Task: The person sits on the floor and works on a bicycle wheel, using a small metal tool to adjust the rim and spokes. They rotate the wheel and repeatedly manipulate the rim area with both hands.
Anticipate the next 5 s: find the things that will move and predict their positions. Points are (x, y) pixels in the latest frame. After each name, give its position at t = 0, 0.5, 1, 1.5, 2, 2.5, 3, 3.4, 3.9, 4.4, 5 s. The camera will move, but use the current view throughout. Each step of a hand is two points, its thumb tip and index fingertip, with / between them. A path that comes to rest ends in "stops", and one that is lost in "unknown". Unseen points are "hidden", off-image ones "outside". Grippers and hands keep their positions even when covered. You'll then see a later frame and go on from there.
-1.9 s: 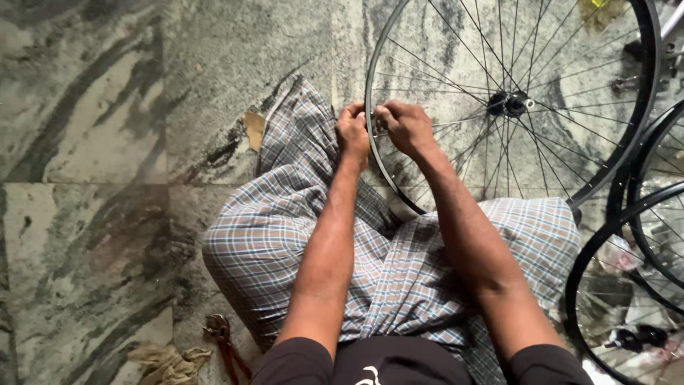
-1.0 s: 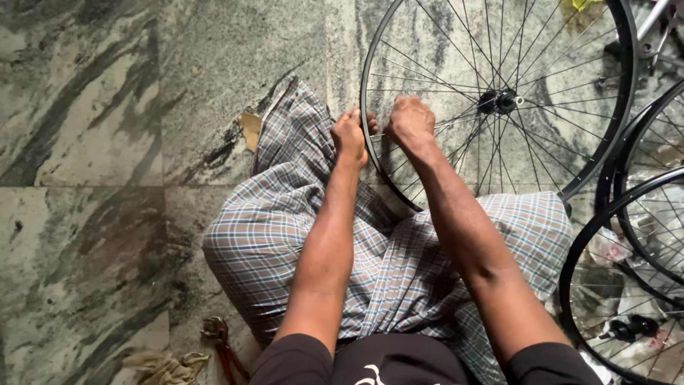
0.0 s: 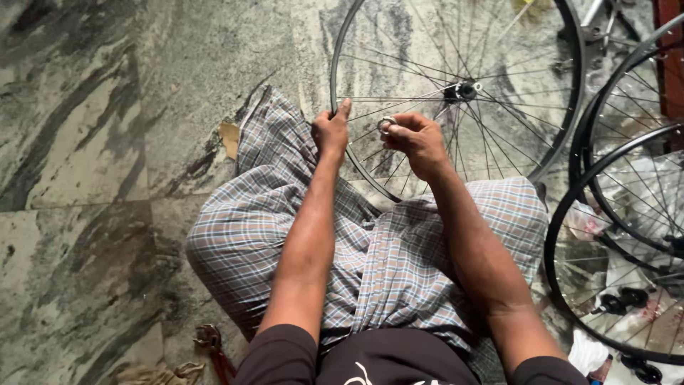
black spoked bicycle wheel: (461, 92) (465, 92) (469, 93) (477, 93) (474, 92) (470, 93) (472, 91) (472, 93) (474, 94) stops
small round metal spoke wrench: (387, 126) (353, 118) (351, 116) (359, 114) (361, 115) (360, 119) stops
left hand: (348, 102)/(342, 125) (326, 107)/(346, 120) (328, 101)/(349, 108) (342, 104)/(355, 103) (338, 103)/(354, 107) (341, 108)/(351, 113) stops
right hand: (392, 126)/(390, 118) (356, 123)/(354, 118) (352, 123)/(353, 121) (355, 117)/(358, 108) (352, 114)/(361, 113) (357, 127)/(364, 123) (365, 130)/(367, 124) (366, 133)/(361, 113) (363, 135)/(361, 116) (370, 130)/(366, 121) (360, 118)/(368, 116)

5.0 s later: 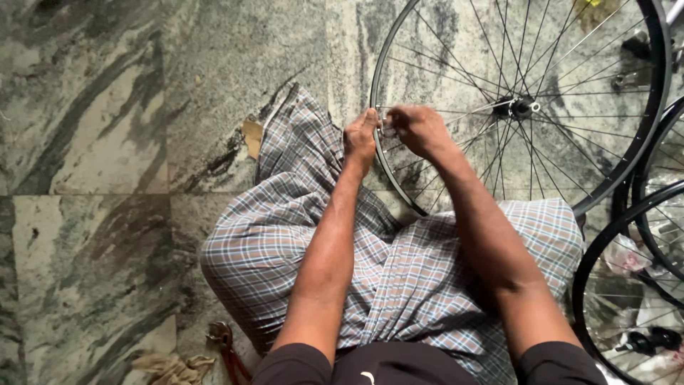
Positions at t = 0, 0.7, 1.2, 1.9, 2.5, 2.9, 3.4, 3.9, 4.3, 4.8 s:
small round metal spoke wrench: (388, 125) (385, 129) (384, 129) (384, 125) (390, 124) (387, 123) (388, 119) (386, 118) (414, 135) (399, 161)
left hand: (370, 108)/(380, 116) (368, 110)/(381, 122) (359, 109)/(367, 116) (368, 133)/(376, 121) (370, 132)/(377, 119) (371, 130)/(379, 117) stops
right hand: (384, 121)/(392, 119) (388, 141)/(384, 122) (385, 138)/(385, 127) (380, 116)/(390, 113) (392, 132)/(390, 115) (382, 123)/(389, 120) (396, 129)/(390, 122) (392, 126)/(392, 123) (407, 147)/(422, 144) (397, 166)/(401, 162)

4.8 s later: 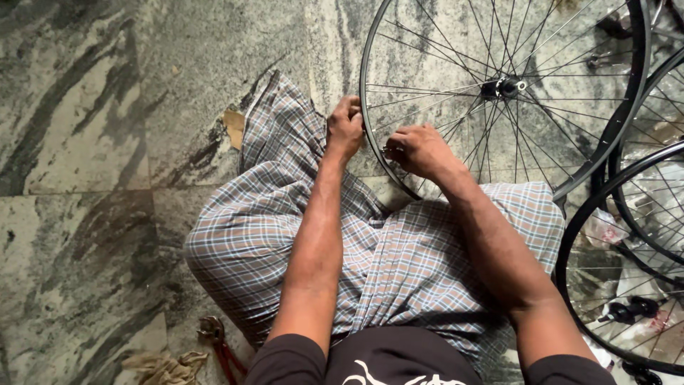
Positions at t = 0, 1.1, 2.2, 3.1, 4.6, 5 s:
black spoked bicycle wheel: (501, 89) (506, 91) (506, 89) (508, 86) (516, 92) (514, 91)
small round metal spoke wrench: (389, 151) (392, 152) (391, 150) (386, 133) stops
left hand: (357, 116)/(361, 105) (360, 116)/(364, 105) (360, 113)/(362, 104) (365, 85)/(365, 80) stops
right hand: (387, 156)/(392, 151) (390, 152)/(389, 148) (389, 152)/(388, 148) (382, 132)/(384, 129) (390, 130)/(382, 128) (390, 131)/(384, 128)

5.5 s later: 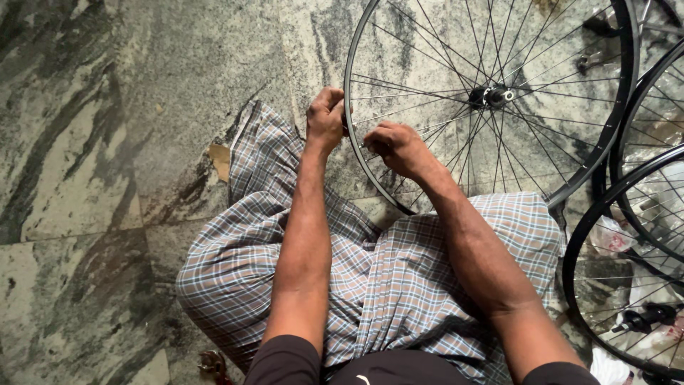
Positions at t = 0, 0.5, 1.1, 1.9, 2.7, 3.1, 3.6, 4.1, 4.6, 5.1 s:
small round metal spoke wrench: (369, 143) (369, 142) (369, 143) (369, 143) (367, 143) (372, 143) (371, 131) (354, 124) (356, 134) (356, 127)
left hand: (344, 99)/(347, 96) (345, 101)/(345, 94) (345, 102)/(346, 95) (343, 99)/(345, 96) (342, 99)/(344, 94) (340, 105)/(339, 103) (364, 135)/(356, 127) (340, 123)/(346, 127) stops
right hand: (372, 143)/(367, 143) (372, 142)/(367, 143) (372, 143)/(366, 143) (373, 144)/(369, 143) (371, 143)/(364, 140) (384, 146)/(377, 140) (375, 136)/(379, 134) (358, 126)/(357, 120) (357, 137)/(354, 112) (353, 112)/(360, 115)

